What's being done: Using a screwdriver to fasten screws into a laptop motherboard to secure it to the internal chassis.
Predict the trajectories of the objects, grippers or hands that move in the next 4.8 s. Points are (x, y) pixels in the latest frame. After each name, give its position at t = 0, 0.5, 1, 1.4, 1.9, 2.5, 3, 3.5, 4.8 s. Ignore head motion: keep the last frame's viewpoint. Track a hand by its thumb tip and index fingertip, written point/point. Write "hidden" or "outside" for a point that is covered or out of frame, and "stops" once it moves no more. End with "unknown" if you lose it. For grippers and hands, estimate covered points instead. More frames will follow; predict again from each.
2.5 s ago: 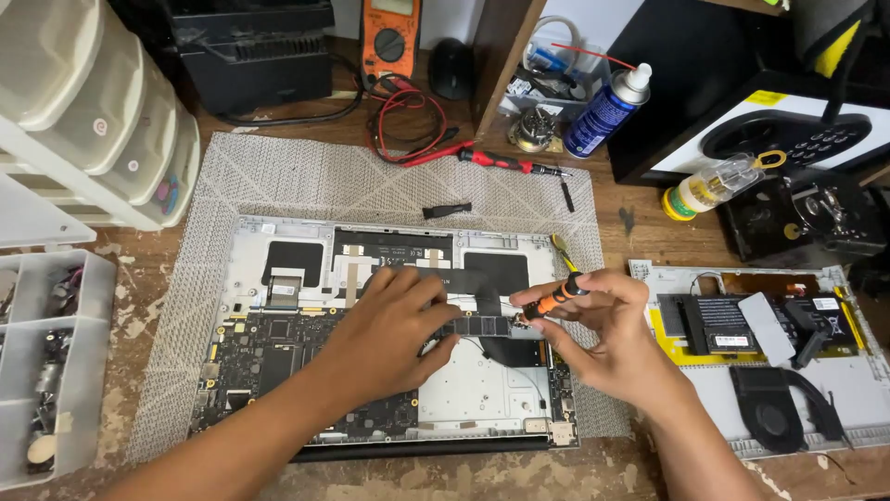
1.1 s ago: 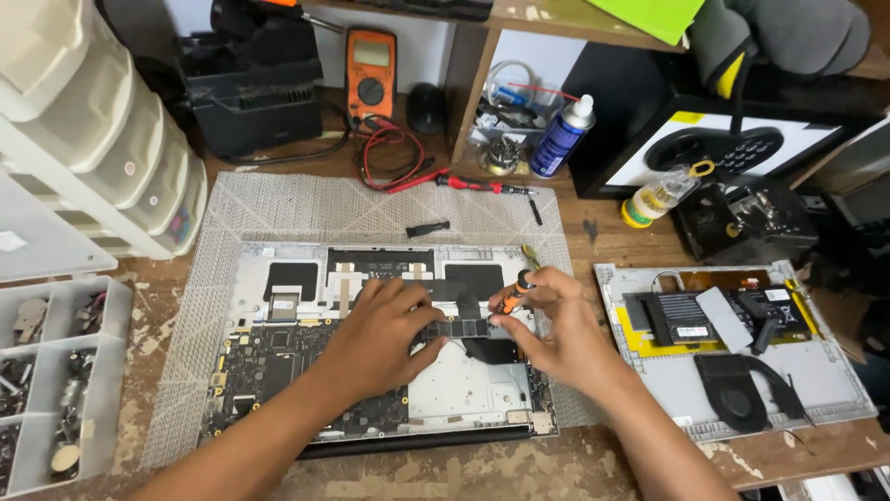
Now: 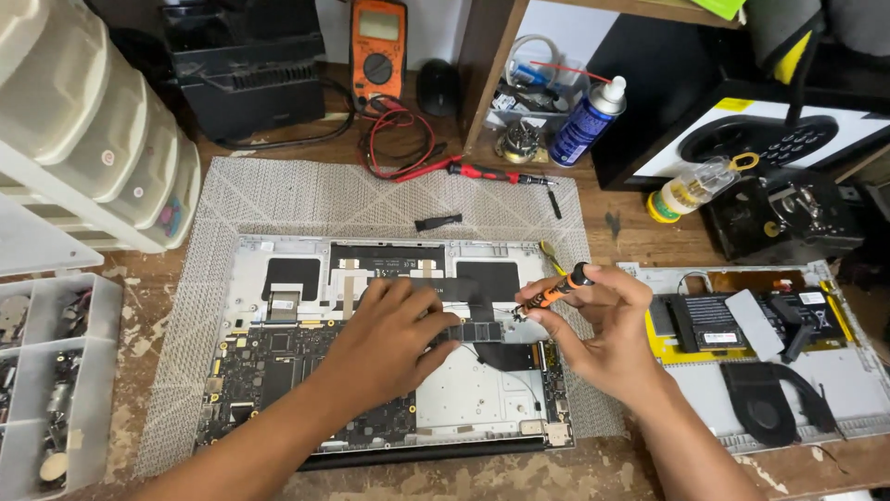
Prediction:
orange and black precision screwdriver: (552, 294) (543, 300) (541, 299) (542, 299) (541, 299) (541, 298) (533, 309) (546, 302) (548, 305)
left hand: (450, 343)/(451, 324) (449, 343)/(449, 326) (447, 342)/(449, 323) (450, 343)/(451, 324) (448, 343)/(450, 323) (449, 343)/(451, 324) (452, 344)/(453, 325) (404, 328)/(418, 317) (409, 329)/(410, 321)
right hand: (534, 316)/(582, 266) (524, 324)/(566, 271) (523, 324)/(562, 273) (521, 323)/(558, 273) (523, 324)/(560, 277) (523, 323)/(561, 276) (520, 327)/(549, 288) (528, 327)/(570, 275) (531, 329)/(574, 282)

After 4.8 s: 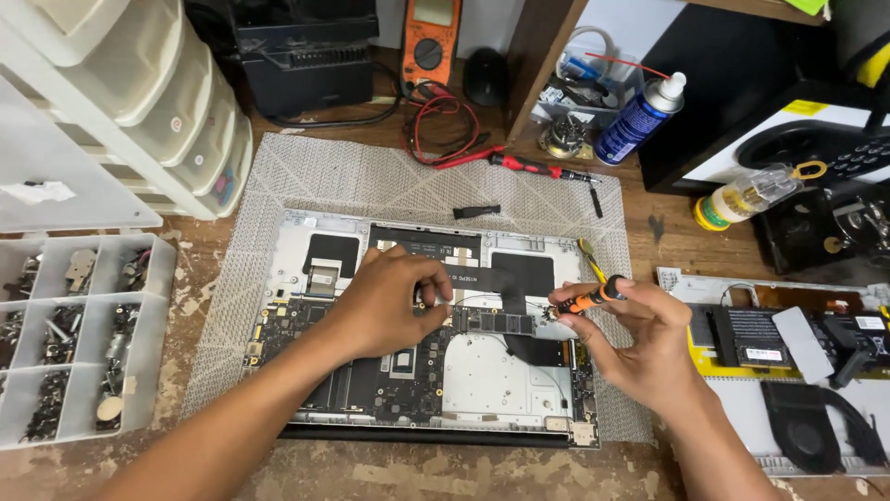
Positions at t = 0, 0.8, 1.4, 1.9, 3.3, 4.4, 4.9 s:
orange and black precision screwdriver: (587, 301) (582, 302) (570, 314) (551, 323) (578, 295) (571, 301) (586, 302)
left hand: (442, 313)/(444, 306) (444, 315)/(440, 306) (457, 326)/(446, 307) (458, 328)/(444, 311) (453, 328)/(443, 309) (456, 325)/(445, 309) (453, 309)/(444, 303)
right hand: (567, 324)/(618, 278) (560, 326)/(609, 279) (550, 345)/(603, 294) (534, 351)/(573, 303) (558, 319)/(599, 271) (558, 322)/(592, 279) (567, 321)/(620, 281)

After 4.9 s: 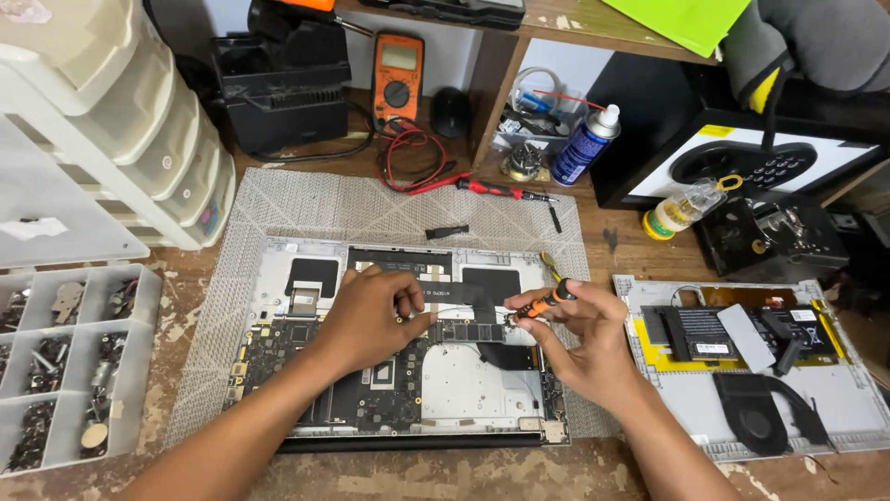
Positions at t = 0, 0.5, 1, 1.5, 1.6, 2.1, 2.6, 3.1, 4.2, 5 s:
orange and black precision screwdriver: (542, 303) (543, 305) (541, 305) (540, 281) (534, 271) (462, 257) (452, 284) (457, 295) (452, 292) (476, 288)
left hand: (427, 320)/(418, 315) (416, 319)/(418, 309) (420, 320)/(420, 312) (420, 315)/(420, 304) (422, 315)/(423, 297) (395, 335)/(388, 279) (382, 325)/(381, 313) (385, 328)/(399, 324) (382, 322)/(393, 314) (373, 307)/(384, 310)
right hand: (528, 323)/(568, 282) (528, 323)/(571, 282) (524, 323)/(564, 284) (516, 306)/(581, 238) (512, 296)/(580, 229) (438, 280)/(513, 210) (420, 306)/(482, 250) (419, 320)/(494, 259) (419, 313)/(481, 257) (461, 288)/(510, 259)

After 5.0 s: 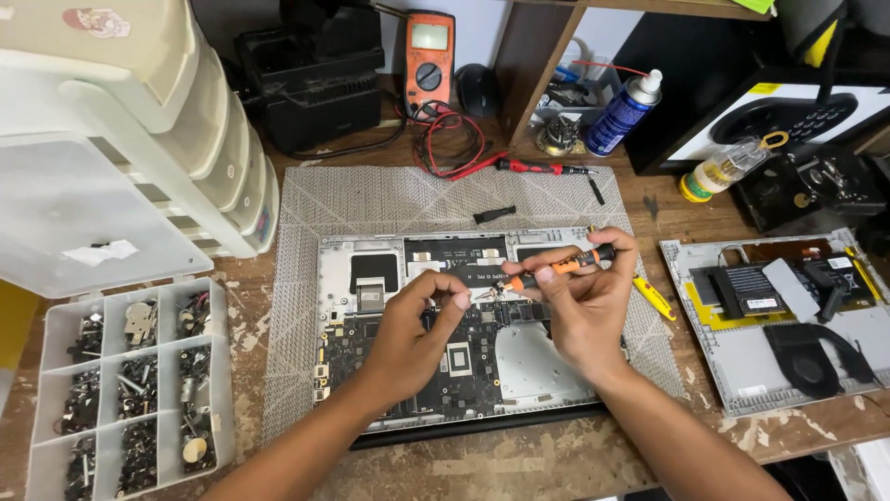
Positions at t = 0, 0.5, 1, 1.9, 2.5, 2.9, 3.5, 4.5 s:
left hand: (463, 297)/(471, 299) (462, 293)/(471, 298) (459, 292)/(466, 297) (461, 298)/(467, 297) (457, 294)/(461, 293) (463, 291)/(465, 289) (465, 301)/(466, 296) (478, 315)/(477, 297)
right hand: (544, 270)/(591, 236) (539, 274)/(588, 245) (531, 278)/(585, 266) (531, 270)/(575, 252) (530, 278)/(574, 253) (522, 282)/(571, 246) (525, 283)/(574, 243) (530, 284)/(581, 224)

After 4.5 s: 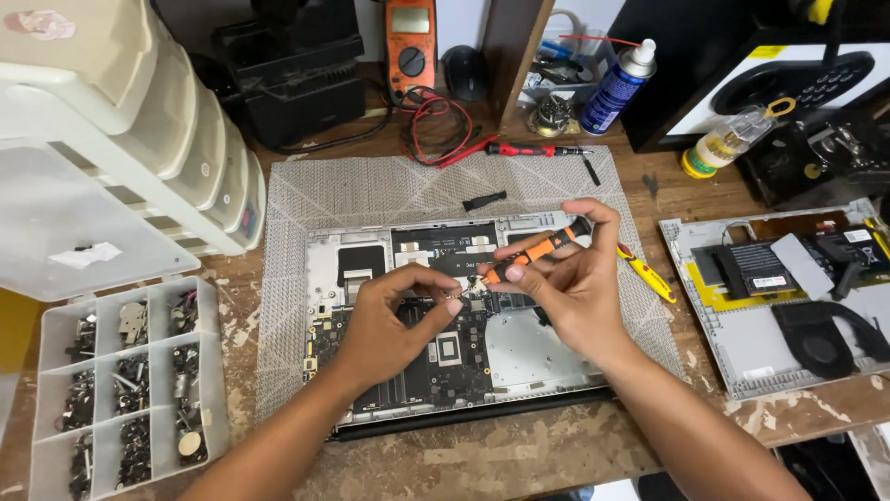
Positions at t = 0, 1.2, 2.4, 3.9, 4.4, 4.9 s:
orange and black precision screwdriver: (537, 250) (566, 236) (553, 249) stops
left hand: (459, 305)/(458, 287) (511, 360)/(509, 284) (508, 354)/(507, 283) (507, 355)/(506, 286) stops
right hand: (513, 272)/(564, 208) (547, 266)/(584, 215) (545, 277)/(567, 233) (533, 277)/(567, 247) (548, 277)/(566, 242) (533, 279)/(571, 237)

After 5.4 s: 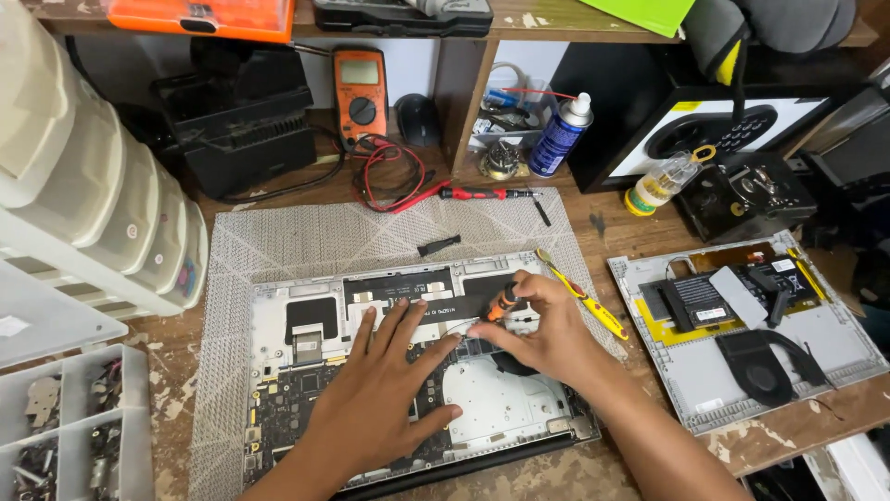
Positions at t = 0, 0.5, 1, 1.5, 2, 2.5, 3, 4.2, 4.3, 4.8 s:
orange and black precision screwdriver: (501, 305) (495, 307) (501, 306) (503, 304) (507, 302) (498, 308) (496, 311) (513, 285) stops
right hand: (474, 333)/(515, 294) (480, 338)/(502, 291) (500, 329)/(516, 301) (499, 325)/(516, 290) (481, 329)/(524, 296) (475, 337)/(506, 299) (487, 332)/(507, 298) (502, 312)/(529, 261) (503, 315)/(528, 264) (502, 313)/(522, 270)

